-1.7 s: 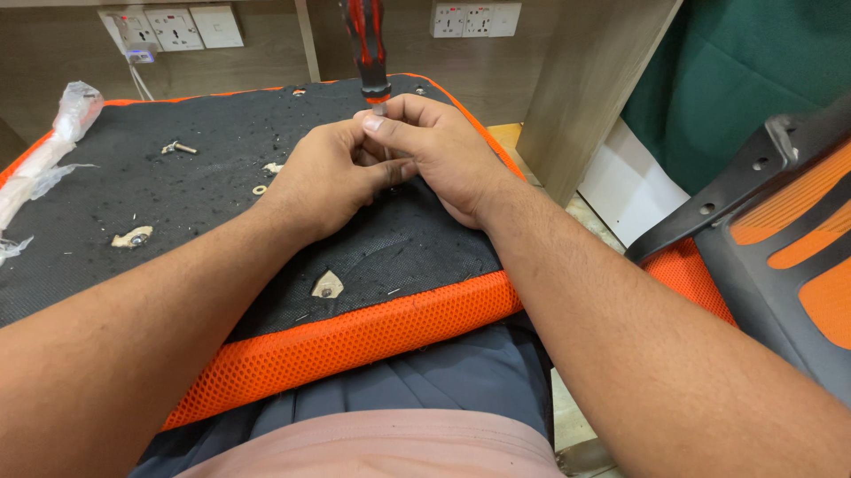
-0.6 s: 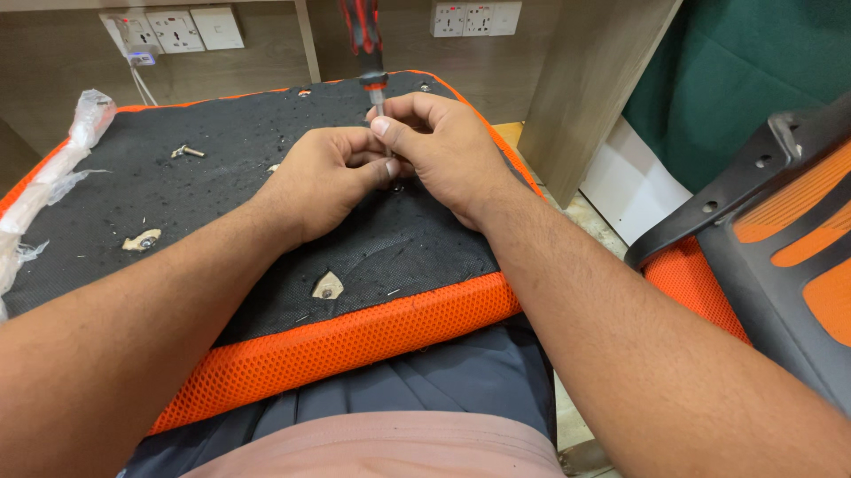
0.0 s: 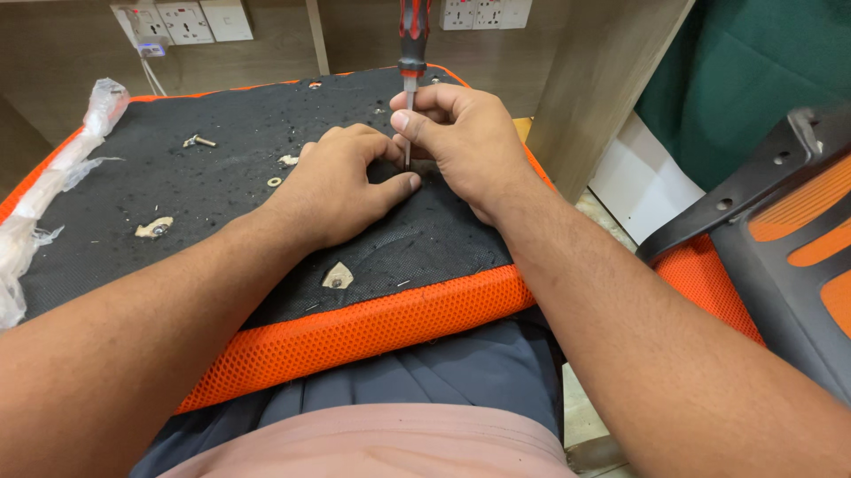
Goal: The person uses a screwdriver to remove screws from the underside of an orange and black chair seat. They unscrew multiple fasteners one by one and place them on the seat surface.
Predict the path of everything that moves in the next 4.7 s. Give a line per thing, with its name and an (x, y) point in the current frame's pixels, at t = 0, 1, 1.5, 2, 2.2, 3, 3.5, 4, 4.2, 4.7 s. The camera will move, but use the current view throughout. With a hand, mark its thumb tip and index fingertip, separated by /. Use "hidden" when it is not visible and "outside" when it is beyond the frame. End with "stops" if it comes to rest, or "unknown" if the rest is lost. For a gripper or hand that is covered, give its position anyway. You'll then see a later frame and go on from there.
red and black screwdriver: (411, 72) (393, 73) (391, 76) (393, 74) (392, 72) (381, 75) (394, 73) (403, 72) (408, 70) (419, 67)
left hand: (413, 184)/(401, 167) (370, 190)/(385, 172) stops
right hand: (401, 115)/(394, 107) (386, 132)/(389, 112) (386, 135)/(382, 116) (388, 131)/(384, 117) (398, 124)/(385, 116) (387, 132)/(385, 114) (396, 125)/(385, 118) (392, 126)/(395, 115) (396, 117)/(384, 112) (403, 116)/(390, 110)

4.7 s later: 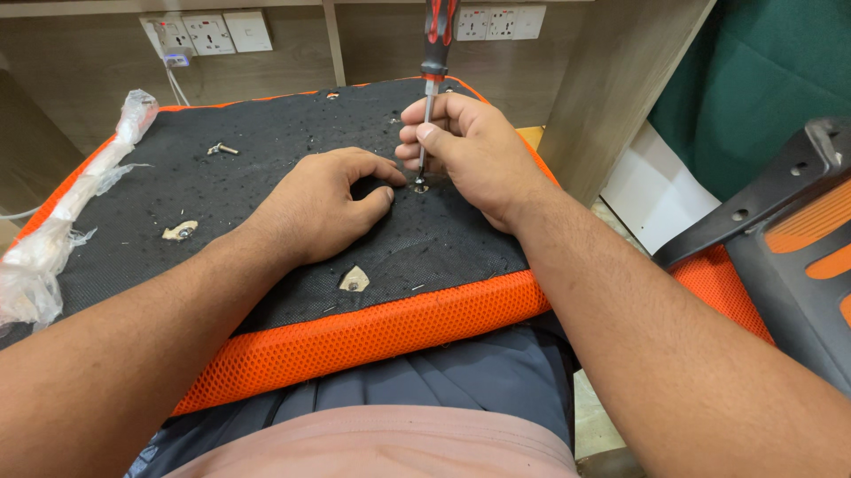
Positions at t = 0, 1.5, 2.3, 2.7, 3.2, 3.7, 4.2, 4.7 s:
red and black screwdriver: (433, 77) (302, 152) (327, 157) stops
left hand: (383, 198)/(395, 182) (315, 174)/(301, 111) (327, 184)/(331, 142) stops
right hand: (417, 124)/(405, 118) (406, 187)/(428, 183) (409, 184)/(404, 176) (412, 186)/(401, 172) (411, 187)/(425, 182) (399, 190)/(397, 177) (405, 204)/(398, 188) (440, 127)/(444, 127)

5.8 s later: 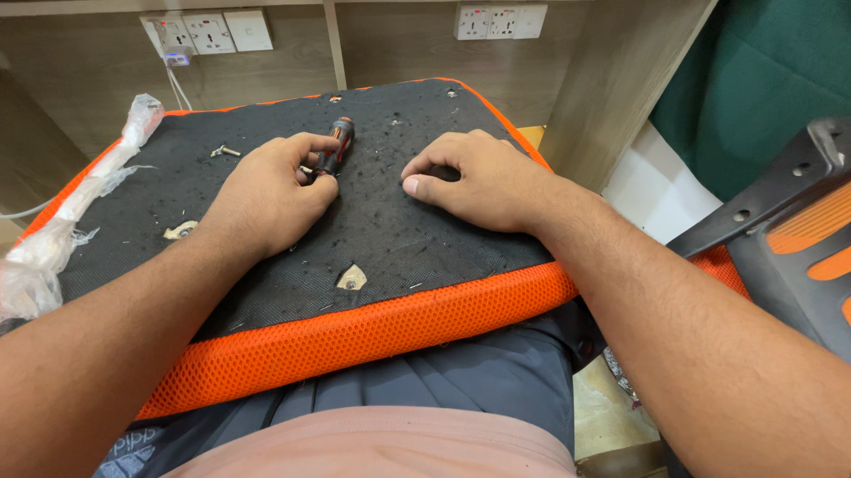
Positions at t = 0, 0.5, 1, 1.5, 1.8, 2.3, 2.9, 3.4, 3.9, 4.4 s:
right hand: (409, 189)/(406, 180) (419, 188)/(422, 181) (416, 178)/(411, 164) (417, 186)/(407, 185) (415, 186)/(412, 180) (410, 185)/(415, 164) (412, 184)/(403, 181) (418, 185)/(413, 171) (413, 189)/(413, 171) (420, 188)/(427, 182)

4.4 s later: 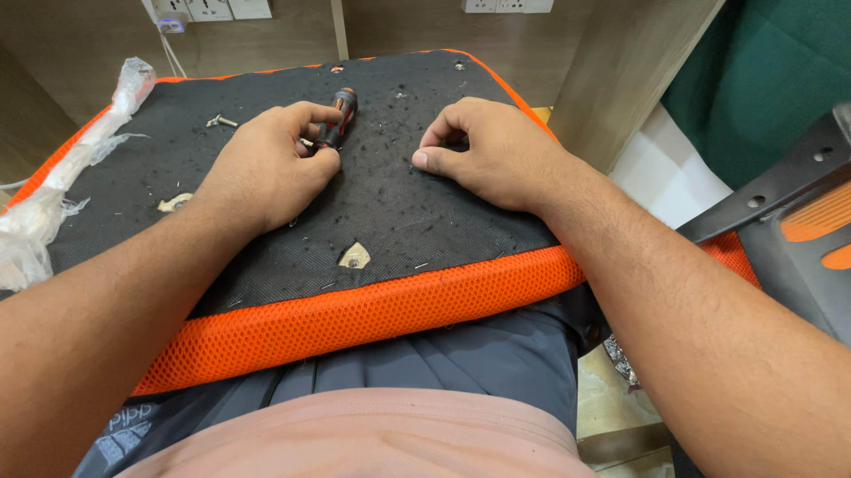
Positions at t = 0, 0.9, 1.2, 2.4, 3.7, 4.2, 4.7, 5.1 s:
red and black screwdriver: (332, 129) (331, 128) (332, 127) (362, 99) (553, 57) (571, 60) (558, 54) (550, 52)
left hand: (328, 162)/(338, 117) (328, 160)/(338, 116) (327, 159)/(336, 114) (352, 119)/(346, 69) (536, 199)/(520, 160) (549, 176)/(533, 170) (547, 175)/(523, 173) (538, 177)/(526, 169)
right hand: (425, 162)/(433, 156) (427, 161)/(429, 147) (417, 172)/(407, 151) (388, 96)/(384, 127) (587, 5)/(555, 6) (612, 7)/(558, 14) (599, 15)/(536, 41) (582, 7)/(528, 53)

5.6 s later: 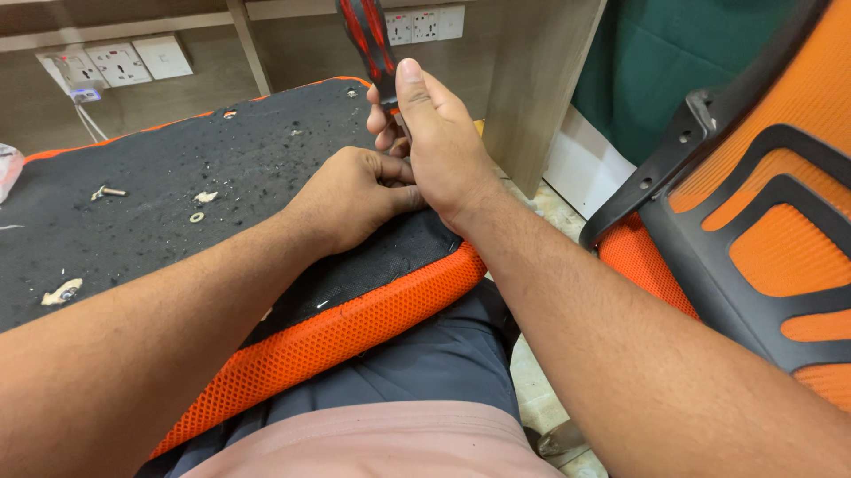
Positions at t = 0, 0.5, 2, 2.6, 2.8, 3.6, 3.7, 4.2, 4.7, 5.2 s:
red and black screwdriver: (388, 93) (399, 67) (403, 79) (424, 83) (422, 80) (420, 81) (419, 81) (415, 83) (441, 89) (440, 90)
left hand: (426, 197)/(427, 188) (424, 196)/(414, 197) (427, 195)/(421, 184) (433, 194)/(430, 189) (424, 199)/(416, 185) (420, 180)/(428, 171) (426, 180)/(429, 174) (425, 173)/(427, 165) (433, 176)/(439, 163) (444, 181)/(447, 155)
right hand: (414, 62)/(373, 100) (403, 68)/(393, 85) (380, 77)/(385, 93) (387, 78)/(395, 102) (392, 81)/(400, 104) (390, 82)/(396, 106) (388, 83)/(394, 107) (386, 85)/(393, 108) (392, 85)/(399, 111) (396, 88)/(402, 108)

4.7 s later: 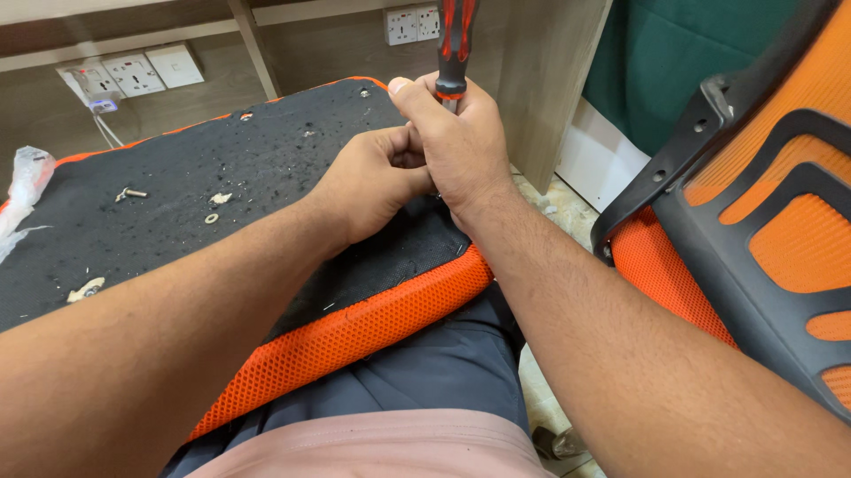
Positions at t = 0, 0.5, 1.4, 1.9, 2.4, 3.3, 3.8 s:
red and black screwdriver: (451, 86) (449, 86) (428, 82) (481, 70) (468, 74) (474, 75) (466, 78)
left hand: (444, 175)/(450, 161) (454, 180)/(458, 153) (448, 182)/(447, 159) (446, 198)/(422, 194) (449, 202)/(441, 193) (437, 200)/(443, 188) (448, 199)/(437, 195)
right hand: (401, 82)/(409, 109) (405, 85)/(411, 106) (402, 87)/(409, 108) (459, 49)/(449, 93) (440, 62)/(443, 106) (448, 73)/(437, 98) (440, 78)/(436, 98)

